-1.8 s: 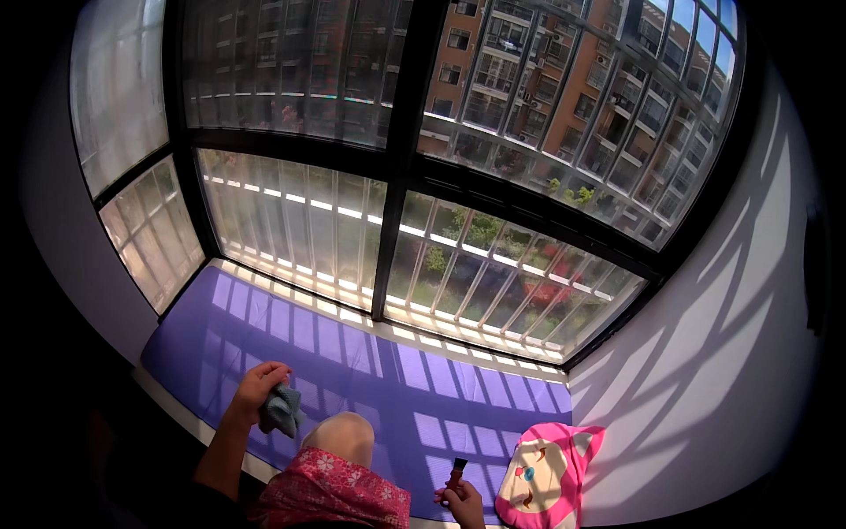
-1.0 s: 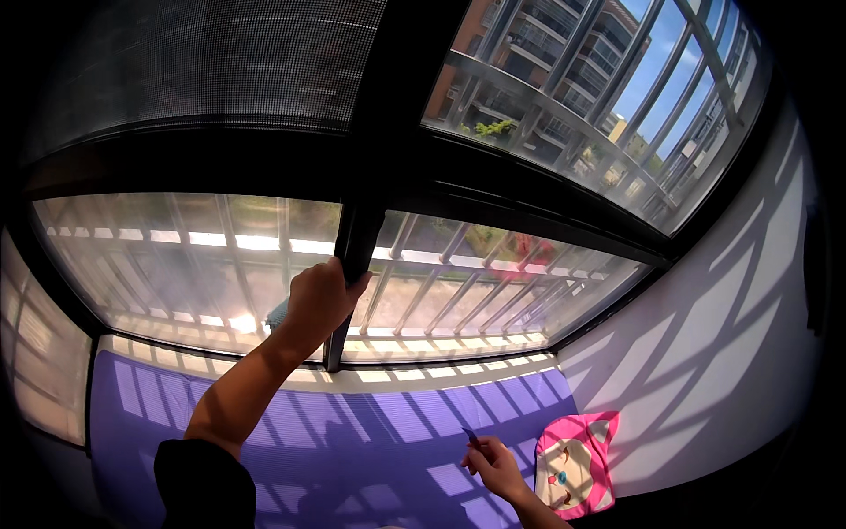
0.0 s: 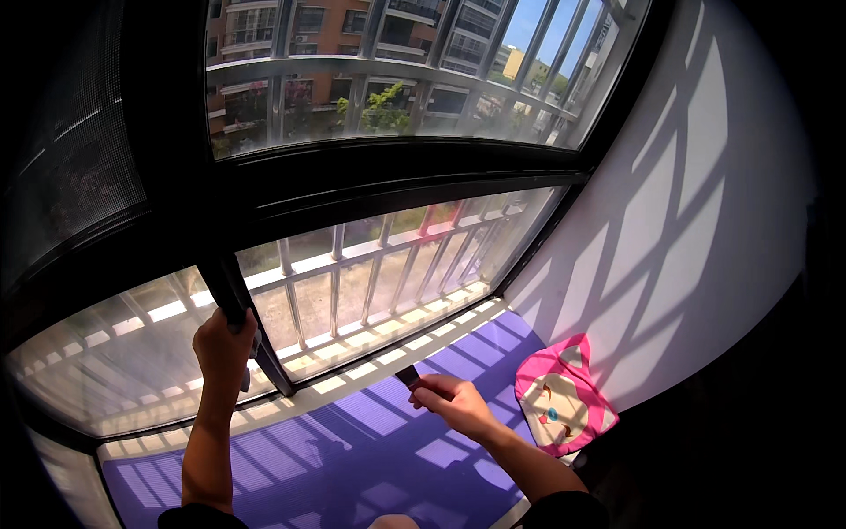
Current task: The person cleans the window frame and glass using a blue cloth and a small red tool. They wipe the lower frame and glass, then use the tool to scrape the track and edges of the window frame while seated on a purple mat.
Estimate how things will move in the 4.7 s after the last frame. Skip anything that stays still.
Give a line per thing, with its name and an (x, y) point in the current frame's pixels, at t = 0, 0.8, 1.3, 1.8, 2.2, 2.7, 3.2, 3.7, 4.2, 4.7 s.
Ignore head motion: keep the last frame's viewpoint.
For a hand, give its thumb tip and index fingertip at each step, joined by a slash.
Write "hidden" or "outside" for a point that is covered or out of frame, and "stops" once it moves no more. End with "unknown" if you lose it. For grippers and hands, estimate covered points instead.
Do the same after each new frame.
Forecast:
blue cloth: (250, 357) (238, 377) (233, 386) (225, 392) (299, 424) (475, 274) (496, 250) (492, 244) (495, 241) (501, 239)
small red scraper tool: (414, 382) (505, 220) (507, 207) (507, 204) (509, 201) (531, 220) (511, 216) (510, 201) (499, 206) (492, 211)
left hand: (249, 313)/(239, 324) (228, 316)/(218, 316) (221, 330)/(203, 330) (215, 334)/(200, 333) (285, 385)/(291, 397) (462, 256)/(469, 265) (466, 250)/(477, 256) (457, 235)/(466, 241) (469, 234)/(470, 239) (479, 231)/(478, 233)
right hand: (417, 391)/(408, 386) (509, 218)/(507, 215) (510, 205)/(507, 203) (506, 202)/(505, 200) (507, 198)/(507, 196) (533, 219)/(527, 215) (513, 218)/(507, 214) (508, 197)/(506, 197) (495, 203)/(497, 202) (486, 206)/(489, 203)

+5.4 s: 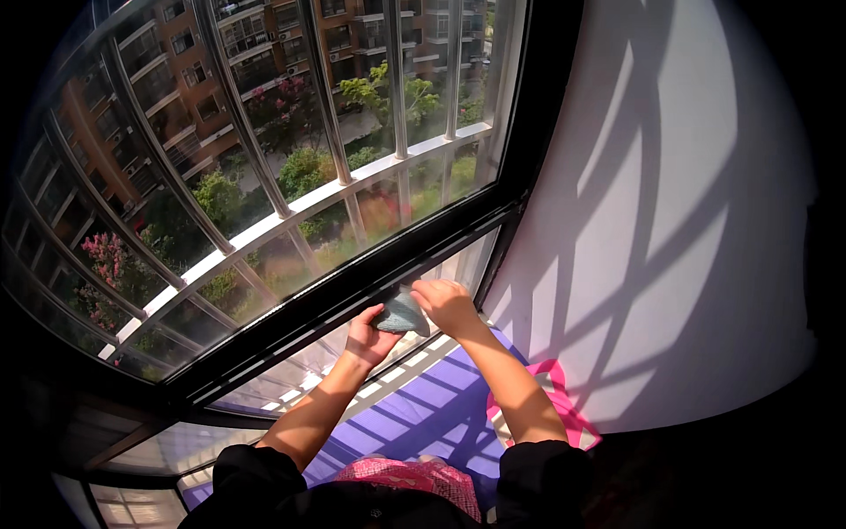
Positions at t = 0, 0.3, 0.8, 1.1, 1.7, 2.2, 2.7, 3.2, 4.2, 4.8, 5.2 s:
blue cloth: (400, 315) (396, 313) (397, 313) (401, 314) (403, 315) (404, 319) (385, 391) (382, 422) (382, 405) (401, 309) (400, 312)
left hand: (378, 302)/(396, 297) (359, 293)/(393, 293) (361, 295)/(395, 294) (372, 296)/(398, 298) (372, 299)/(398, 299) (393, 317)/(399, 308) (376, 394)/(380, 382) (375, 426)/(376, 415) (384, 411)/(383, 394) (400, 311)/(399, 294) (400, 313)/(398, 296)

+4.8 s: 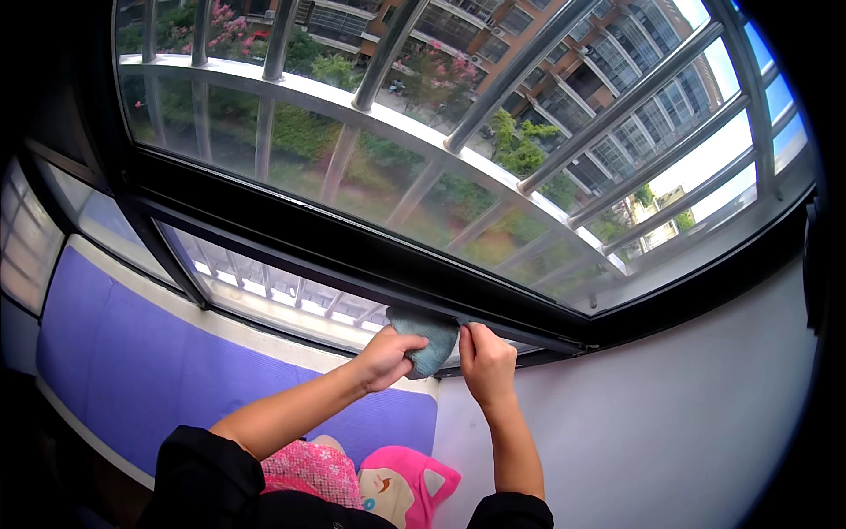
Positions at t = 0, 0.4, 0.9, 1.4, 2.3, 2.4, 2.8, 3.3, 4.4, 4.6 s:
blue cloth: (426, 337) (423, 340) (425, 341) (409, 332) (371, 322) (350, 320) (327, 314) (332, 317) (146, 248) (125, 215)
small red scraper tool: (464, 323) (462, 322) (461, 320) (437, 319) (404, 310) (372, 303) (359, 289) (362, 289) (295, 324) (302, 344)
left hand: (424, 338)/(436, 323) (425, 341)/(435, 325) (427, 344)/(436, 325) (412, 340)/(420, 322) (373, 331)/(381, 305) (360, 327)/(367, 300) (330, 323)/(339, 295) (332, 337)/(345, 302) (154, 247)/(159, 234) (136, 207)/(140, 203)
right hand: (465, 328)/(468, 332) (461, 328)/(466, 332) (460, 328)/(466, 330) (436, 326)/(443, 331) (401, 319)/(407, 319) (375, 312)/(380, 315) (358, 298)/(366, 309) (359, 296)/(370, 309) (292, 329)/(297, 342) (299, 348)/(301, 361)

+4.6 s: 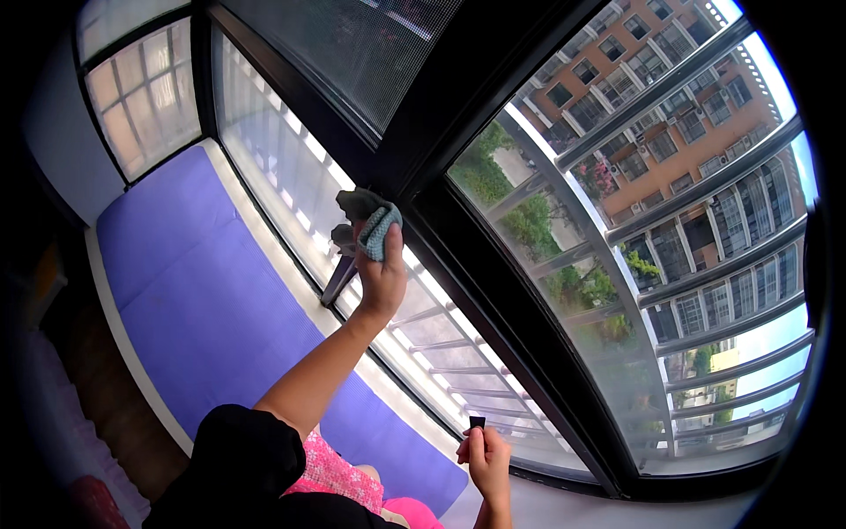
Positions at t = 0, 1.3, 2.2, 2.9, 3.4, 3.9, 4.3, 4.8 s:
blue cloth: (369, 222) (549, 439) (437, 523) (423, 520) (401, 462) (422, 404) (458, 339) (449, 299)
small red scraper tool: (476, 427) outside (458, 468) (444, 445) (432, 424) (289, 327) (286, 360) (255, 325)
left hand: (393, 229)/(392, 222) (550, 458)/(564, 445) (455, 517)/(450, 512) (434, 512)/(430, 508) (424, 448)/(431, 433) (298, 321)/(303, 318) (288, 364)/(293, 360) (258, 329)/(260, 328)
right hand: (474, 430)/(464, 438) (472, 528)/(463, 528) (448, 471)/(446, 457) (410, 508)/(418, 495) (420, 458)/(413, 438) (455, 422)/(455, 396) (450, 340)/(463, 340) (419, 268)/(419, 253)

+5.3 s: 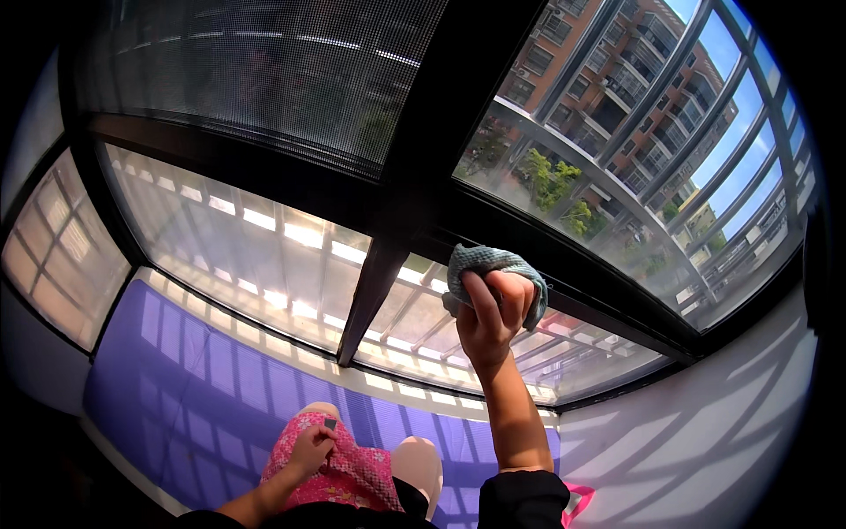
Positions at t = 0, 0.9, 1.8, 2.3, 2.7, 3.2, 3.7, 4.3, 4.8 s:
blue cloth: (494, 274) (583, 332) (451, 390) (488, 358) (481, 315) (455, 318) (460, 298) (475, 322) (487, 383)
small red scraper tool: (326, 431) (337, 445) (417, 403) (366, 404) (329, 435) (328, 435) (327, 435) (323, 435) (337, 416)
left hand: (333, 441)/(334, 438) (341, 448)/(342, 443) (426, 405)/(439, 401) (368, 407)/(368, 403) (325, 438)/(325, 435) (324, 438)/(322, 435) (323, 437)/(322, 434) (322, 437)/(320, 434) (342, 410)/(352, 413)
right hand: (466, 286)/(465, 273) (585, 319)/(598, 311) (465, 370)/(460, 356) (528, 319)/(542, 315) (481, 282)/(479, 274) (466, 268)/(461, 260) (465, 270)/(454, 259) (508, 291)/(504, 281) (500, 347)/(500, 340)

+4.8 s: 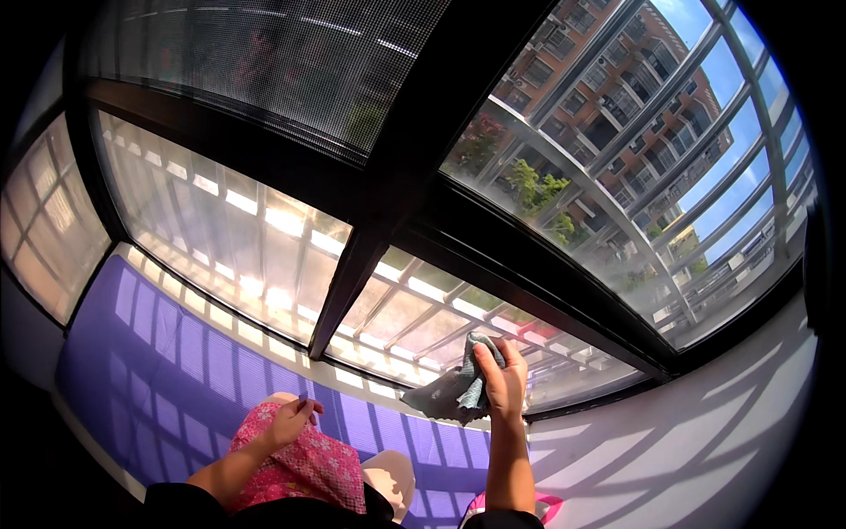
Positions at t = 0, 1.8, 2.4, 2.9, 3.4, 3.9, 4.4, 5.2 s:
blue cloth: (459, 385) (319, 450) (332, 451) (330, 444) (331, 434) (316, 436) (318, 435) (348, 421)
small red scraper tool: (305, 409) (460, 270) (504, 329) (512, 337) (518, 338) (523, 333) (530, 337) (552, 371)
left hand: (311, 403)/(321, 407) (316, 440)/(325, 435) (322, 436)/(334, 432) (323, 438)/(331, 430) (324, 429)/(330, 413) (310, 427)/(320, 417) (312, 425)/(320, 415) (336, 404)/(345, 387)
right hand: (474, 350)/(474, 343) (457, 280)/(451, 292) (516, 311)/(496, 316) (535, 314)/(512, 324) (537, 330)/(519, 325) (541, 327)/(527, 326) (549, 331)/(535, 330) (570, 365)/(557, 363)

